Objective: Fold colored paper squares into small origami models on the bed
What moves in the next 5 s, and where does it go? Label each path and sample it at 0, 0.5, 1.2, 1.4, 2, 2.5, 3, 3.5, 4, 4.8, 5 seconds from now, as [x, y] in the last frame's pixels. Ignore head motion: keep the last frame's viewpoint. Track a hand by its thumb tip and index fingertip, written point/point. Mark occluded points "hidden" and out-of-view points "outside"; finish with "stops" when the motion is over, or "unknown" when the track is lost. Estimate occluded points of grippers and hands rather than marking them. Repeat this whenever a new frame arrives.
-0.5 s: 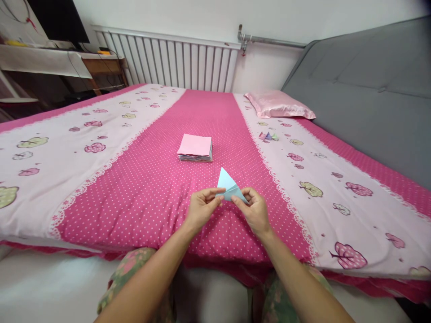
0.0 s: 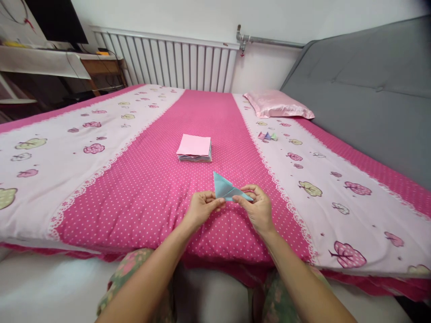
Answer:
light blue origami paper: [227, 188] [221, 184] [235, 198] [234, 198] [235, 202] [234, 202] [236, 205] [237, 205] [227, 207] [225, 206] [227, 212]
left hand: [227, 199]/[225, 203] [221, 191]/[220, 196] [228, 199]/[224, 205] [224, 193]/[223, 201] [225, 194]/[224, 203] [225, 194]/[224, 203] [228, 195]/[226, 204] [232, 205]/[231, 196] [223, 208]/[227, 190] [225, 195]/[229, 192] [230, 199]/[233, 200]
right hand: [235, 197]/[242, 190] [241, 190]/[238, 183] [233, 199]/[233, 202] [233, 197]/[232, 200] [245, 188]/[240, 196] [244, 189]/[239, 192] [228, 204]/[227, 193] [233, 201]/[231, 192] [234, 205]/[225, 191] [233, 201]/[228, 201] [231, 199]/[233, 194]

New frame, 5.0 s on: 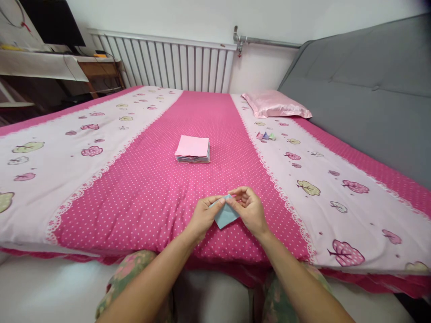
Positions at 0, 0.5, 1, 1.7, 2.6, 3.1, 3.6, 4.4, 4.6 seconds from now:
left hand: [228, 200]/[231, 200] [234, 211]/[229, 213] [223, 216]/[216, 208] [235, 227]/[227, 204] [219, 210]/[222, 206] [219, 211]/[225, 205] [219, 205]/[221, 207] [221, 206]/[228, 206] [222, 210]/[229, 207]
right hand: [229, 200]/[231, 194] [232, 198]/[230, 199] [231, 192]/[229, 194] [231, 207]/[225, 204] [238, 212]/[236, 208] [240, 208]/[236, 207] [239, 211]/[236, 207] [238, 205]/[233, 203] [236, 209]/[227, 209]

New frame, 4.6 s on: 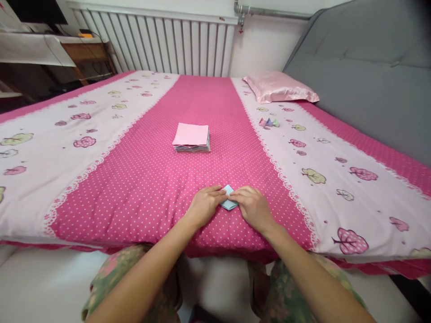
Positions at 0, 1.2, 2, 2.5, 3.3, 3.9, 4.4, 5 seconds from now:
left hand: [223, 200]/[230, 197] [206, 200]/[220, 195] [227, 201]/[225, 205] [225, 199]/[223, 204] [215, 193]/[224, 202] [225, 200]/[227, 203] [224, 199]/[223, 203] [222, 204]/[213, 213]
right hand: [237, 199]/[227, 199] [240, 198]/[229, 193] [233, 197]/[232, 177] [232, 198]/[230, 177] [236, 203]/[223, 195] [231, 199]/[235, 187] [228, 202]/[228, 200] [227, 204]/[232, 207]

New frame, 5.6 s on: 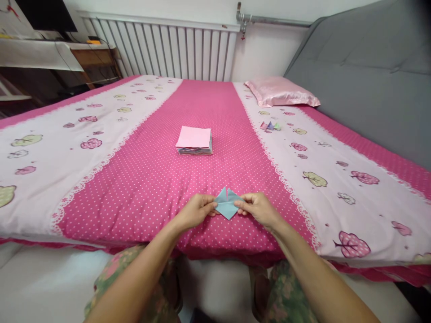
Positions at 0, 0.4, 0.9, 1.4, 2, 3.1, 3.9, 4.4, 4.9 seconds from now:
left hand: [220, 205]/[222, 212] [219, 203]/[222, 198] [225, 203]/[222, 202] [226, 204]/[224, 205] [227, 204]/[224, 206] [224, 201]/[219, 208] [228, 205]/[225, 204] [226, 202]/[225, 197] [224, 202]/[225, 204]
right hand: [233, 202]/[235, 208] [236, 202]/[231, 203] [236, 197]/[236, 190] [231, 203]/[228, 193] [231, 201]/[227, 197] [236, 199]/[231, 202] [229, 203]/[230, 201] [234, 200]/[230, 194] [235, 199]/[232, 199]

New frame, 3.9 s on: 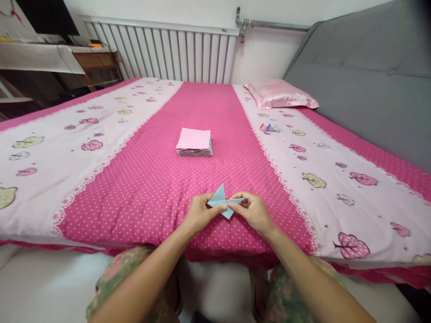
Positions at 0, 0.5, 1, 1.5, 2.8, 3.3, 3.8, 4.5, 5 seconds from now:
light blue origami paper: [224, 203] [231, 204] [234, 208] [234, 208] [232, 205] [225, 201] [226, 206] stops
left hand: [228, 206]/[225, 205] [225, 204]/[225, 198] [224, 204]/[225, 205] [226, 206]/[226, 204] [226, 205]/[226, 206] [225, 200]/[221, 205] [228, 206]/[222, 213] [230, 209]/[224, 216] [230, 208]/[221, 218]
right hand: [229, 205]/[230, 202] [234, 201]/[230, 196] [235, 200]/[232, 200] [231, 206]/[230, 203] [227, 212]/[224, 210] [231, 202]/[233, 209] [231, 204]/[235, 211] [230, 206]/[230, 207] [229, 207]/[230, 208]

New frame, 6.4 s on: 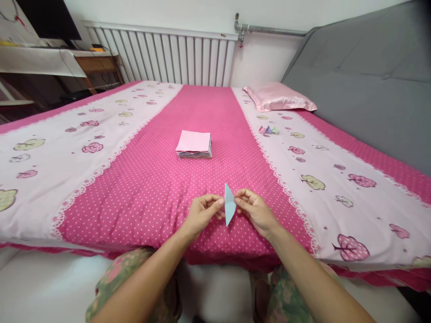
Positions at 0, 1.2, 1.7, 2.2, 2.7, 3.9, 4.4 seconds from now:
light blue origami paper: [229, 205] [227, 213] stops
left hand: [227, 200]/[228, 204] [220, 195]/[221, 199] [220, 196]/[221, 201] [220, 197]/[221, 203] [220, 198]/[219, 198] [217, 203]/[219, 199] [231, 214]/[232, 203]
right hand: [235, 199]/[236, 198] [230, 204]/[227, 202] stops

